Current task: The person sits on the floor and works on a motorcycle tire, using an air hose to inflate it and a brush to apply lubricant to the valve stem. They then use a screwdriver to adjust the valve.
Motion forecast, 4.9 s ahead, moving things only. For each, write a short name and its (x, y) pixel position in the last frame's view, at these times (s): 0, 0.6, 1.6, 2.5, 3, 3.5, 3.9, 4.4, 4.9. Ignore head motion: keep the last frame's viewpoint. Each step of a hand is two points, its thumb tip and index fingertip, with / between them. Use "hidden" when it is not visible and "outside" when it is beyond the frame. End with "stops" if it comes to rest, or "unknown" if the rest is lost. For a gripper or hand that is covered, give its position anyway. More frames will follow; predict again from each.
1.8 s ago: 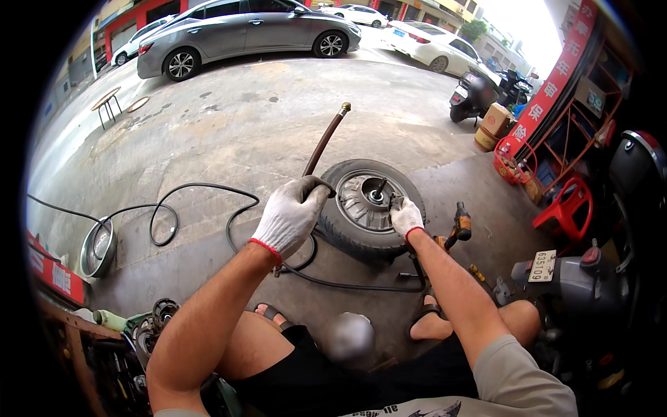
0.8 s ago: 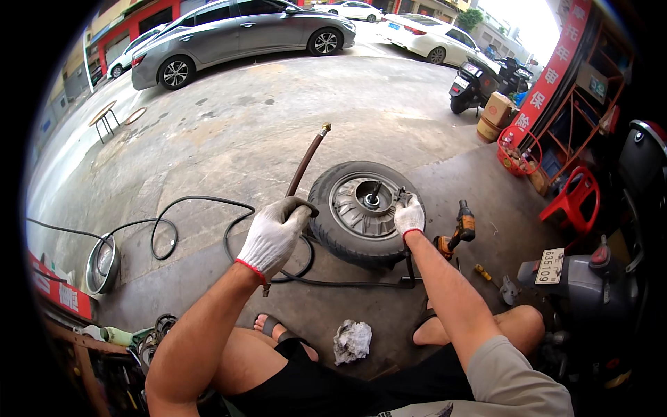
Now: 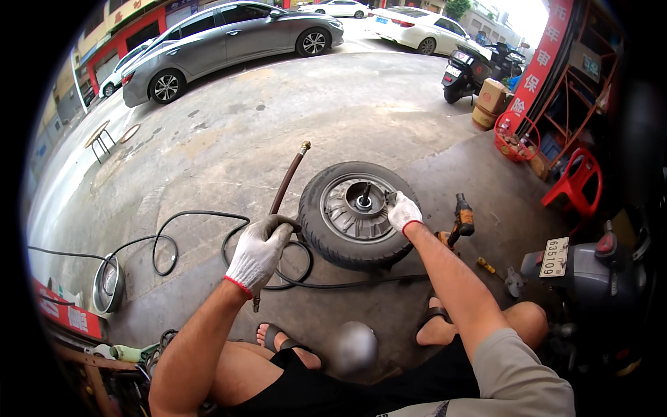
brown inflator hose with brass tip: (275, 206) (273, 206) (273, 205) (285, 208) (280, 209) (283, 214) (337, 239) (411, 273) (437, 288)
metal air blow gun: (391, 199) (395, 194) (441, 213) (364, 208) (401, 207) (424, 219) (423, 278) (409, 287) (409, 287)
long black air hose: (304, 286) (299, 283) (300, 284) (293, 295) (292, 293) (294, 296) (281, 314) stops
crumpled white rag: (354, 346) (354, 346) (354, 346) (354, 346) (354, 346) (354, 346) (354, 346) (354, 346) (346, 367)
left hand: (288, 226)/(296, 229) (283, 226)/(291, 231) (283, 226)/(292, 231) (296, 229)/(303, 233) (286, 235)/(297, 230) (287, 230)/(286, 214) (326, 259)/(325, 262) (394, 290)/(392, 280) (360, 349)/(350, 347)
right hand: (388, 207)/(394, 199) (396, 200)/(400, 194) (433, 217)/(431, 212) (358, 216)/(365, 211) (401, 212)/(400, 209) (419, 220)/(416, 222) (425, 279)/(427, 283) (414, 266)/(409, 264) (417, 289)/(414, 286)

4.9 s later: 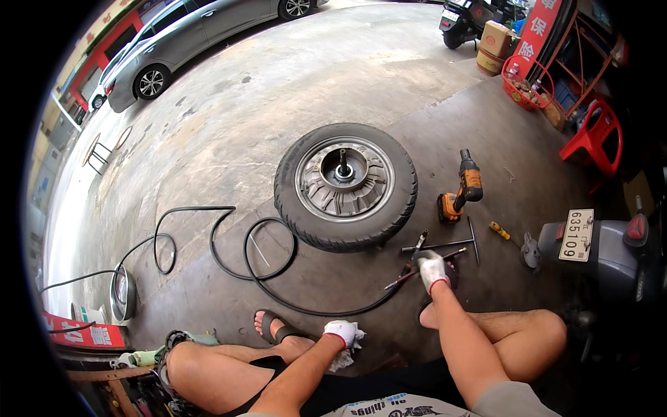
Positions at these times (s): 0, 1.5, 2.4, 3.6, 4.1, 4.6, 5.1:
brown inflator hose with brass tip: (442, 261) (415, 268) stops
crumpled white rag: (347, 349) (332, 174) (327, 179) (335, 147) (326, 171) (340, 146) (435, 165)
left hand: (361, 330)/(352, 327) (310, 208)/(284, 198) (310, 208)/(284, 198) (310, 208)/(283, 197) (310, 208)/(283, 198) (311, 207)/(285, 197) (311, 207)/(289, 199)
right hand: (420, 263)/(417, 258) (360, 171)/(367, 168) (348, 170)/(357, 163) (344, 125)/(355, 119) (354, 175)/(358, 169) (372, 136)/(381, 126) (465, 145)/(458, 138)

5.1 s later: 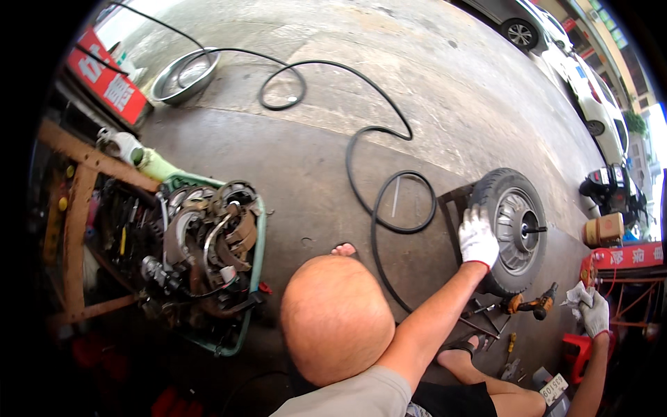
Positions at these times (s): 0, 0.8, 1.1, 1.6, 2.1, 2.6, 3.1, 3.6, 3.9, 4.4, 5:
crumpled white rag: (578, 299) (440, 244) (461, 246) (514, 288) (518, 271) (378, 217) (346, 335) (361, 326) (352, 292) hidden hidden
left hand: (493, 228)/(484, 203) (137, 313)/(127, 286) (205, 382)/(202, 377) (279, 340)/(275, 334) (283, 330)/(265, 319) (262, 331)/(252, 320) (241, 387)/(234, 383) (200, 414)/(198, 414) outside (141, 374)/(139, 380) (138, 361)/(138, 369)
right hand: (586, 300)/(586, 292) (458, 241)/(451, 237) (469, 250)/(457, 243) (520, 289)/(518, 282) (532, 278)/(535, 266) (397, 222)/(395, 204) (350, 340)/(348, 327) (366, 333)/(360, 318) (356, 302)/(350, 282) unknown

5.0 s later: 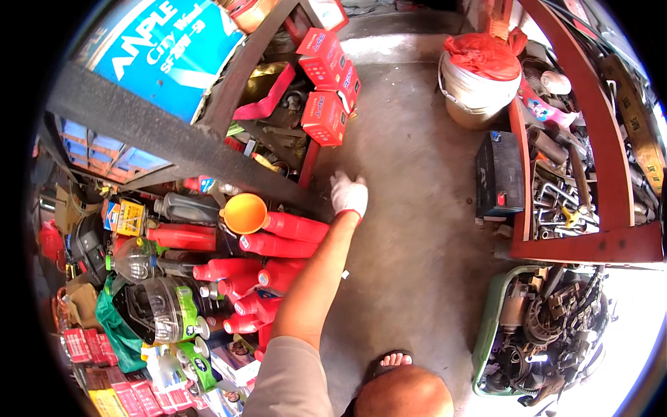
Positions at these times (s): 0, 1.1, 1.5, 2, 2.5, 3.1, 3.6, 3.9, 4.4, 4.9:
dark metal cup: hidden hidden (264, 167) (264, 165) (316, 144) (555, 317) hidden hidden hidden (590, 391)
yellow paintbrush with red tip: (263, 162) (263, 162) (263, 162) (264, 156) (314, 119) (597, 341) hidden hidden hidden (602, 398)
left hand: (358, 177)/(338, 171) (327, 161)/(308, 163) (301, 160)/(300, 165) (295, 162)/(296, 167) (339, 167)/(338, 165) (521, 360)/(531, 367) unknown

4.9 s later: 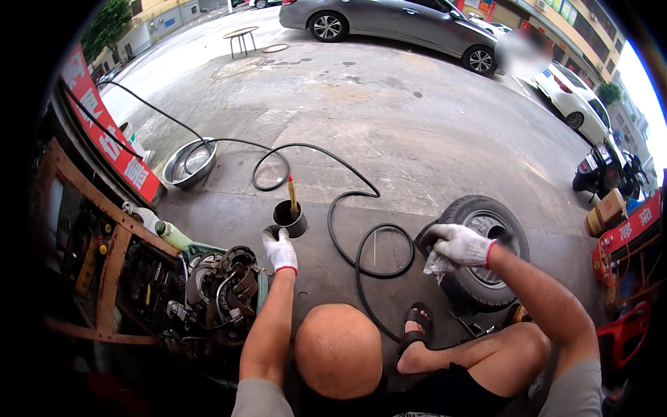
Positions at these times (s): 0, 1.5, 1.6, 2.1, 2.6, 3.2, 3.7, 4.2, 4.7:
crumpled white rag: (438, 262) (356, 288) stops
dark metal cup: (290, 219) (287, 228) (285, 228) (285, 228) (282, 229) stops
yellow paintbrush with red tip: (293, 195) (294, 215) (291, 218) (296, 222) (293, 221) (293, 224) (292, 229) (306, 215) (505, 198)
left hand: (282, 229)/(278, 228) (291, 248)/(288, 251) (289, 248)/(286, 251) (288, 249)/(284, 251) (287, 249)/(284, 253) (287, 250)/(283, 253) (288, 251)/(285, 254) (273, 255)/(270, 257) (259, 258)/(256, 262)
right hand: (432, 247)/(422, 243) (296, 213)/(299, 210) (295, 217)/(298, 215) (305, 214)/(304, 218) (304, 219)/(301, 222) (305, 224)/(301, 223) (303, 227)/(300, 228) (314, 204)/(319, 216) (519, 182)/(517, 185)

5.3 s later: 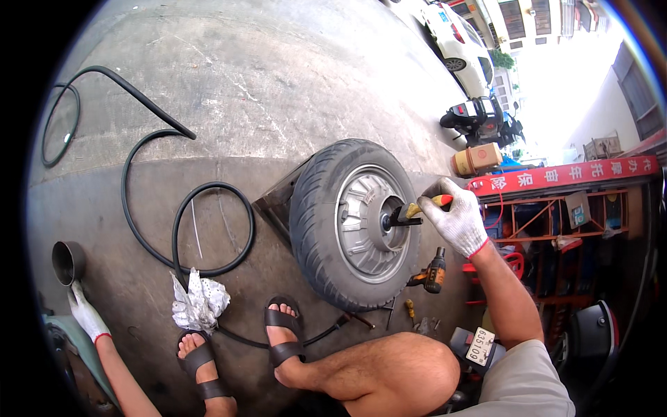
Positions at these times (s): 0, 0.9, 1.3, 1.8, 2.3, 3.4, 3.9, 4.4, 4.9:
yellow paintbrush with red tip: (418, 207) (415, 205) (426, 216) (419, 246) (413, 240) (418, 243) (407, 225) (431, 226) (428, 218)
right hand: (423, 200)/(431, 198) (425, 187)/(437, 193) (446, 191)/(445, 208) (441, 253)/(439, 242) (424, 251)/(426, 239) (434, 253)/(433, 243) (420, 226)/(421, 216) (454, 229)/(451, 224) (454, 224)/(445, 213)

